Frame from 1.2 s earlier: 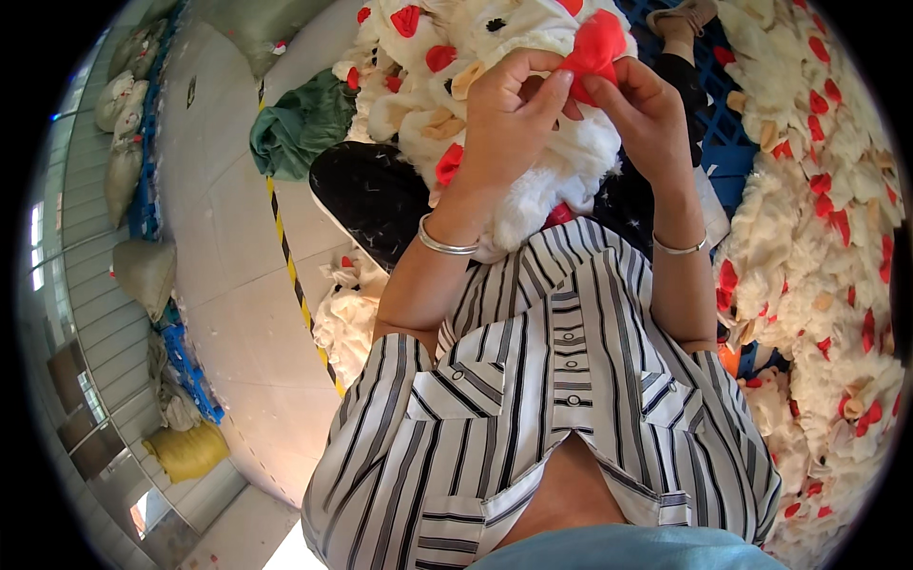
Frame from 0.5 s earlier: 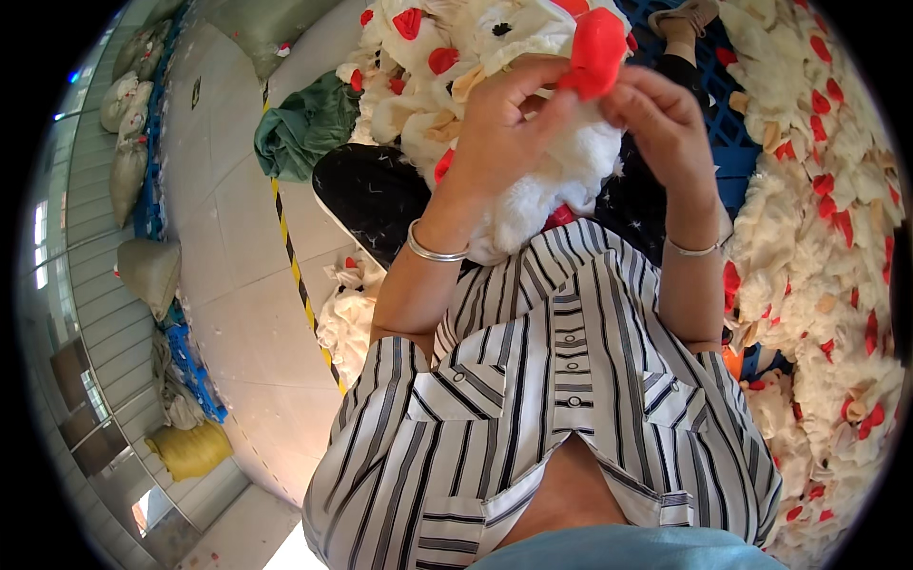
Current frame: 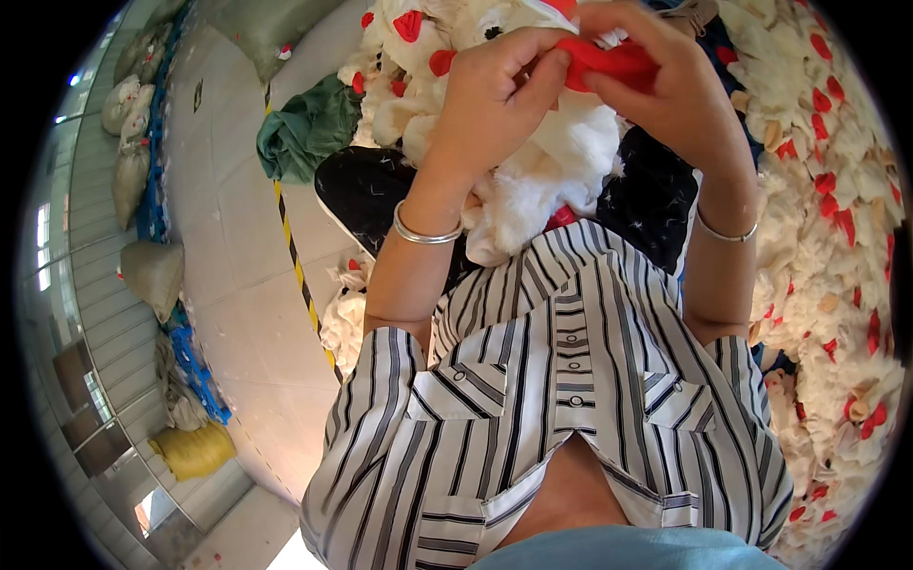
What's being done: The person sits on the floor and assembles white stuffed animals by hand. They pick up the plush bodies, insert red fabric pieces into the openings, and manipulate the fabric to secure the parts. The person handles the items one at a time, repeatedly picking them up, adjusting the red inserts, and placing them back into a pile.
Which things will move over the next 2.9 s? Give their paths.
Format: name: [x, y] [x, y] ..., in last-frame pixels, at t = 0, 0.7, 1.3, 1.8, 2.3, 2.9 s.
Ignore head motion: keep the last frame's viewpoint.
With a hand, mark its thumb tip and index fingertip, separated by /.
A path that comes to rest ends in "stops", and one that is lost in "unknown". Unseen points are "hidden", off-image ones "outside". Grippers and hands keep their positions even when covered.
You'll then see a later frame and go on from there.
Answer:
white plush animal skin with red feet: [556, 150] [537, 144] [529, 164] [532, 124] [514, 96] [517, 118]
left hand: [557, 57]/[560, 40] [478, 106]/[476, 88] [519, 103]/[515, 93] [372, 87]/[384, 81] outside [489, 139]/[498, 138]
right hand: [612, 56]/[607, 16] [591, 87]/[586, 82] [541, 119]/[532, 91] [697, 63]/[690, 53] unknown

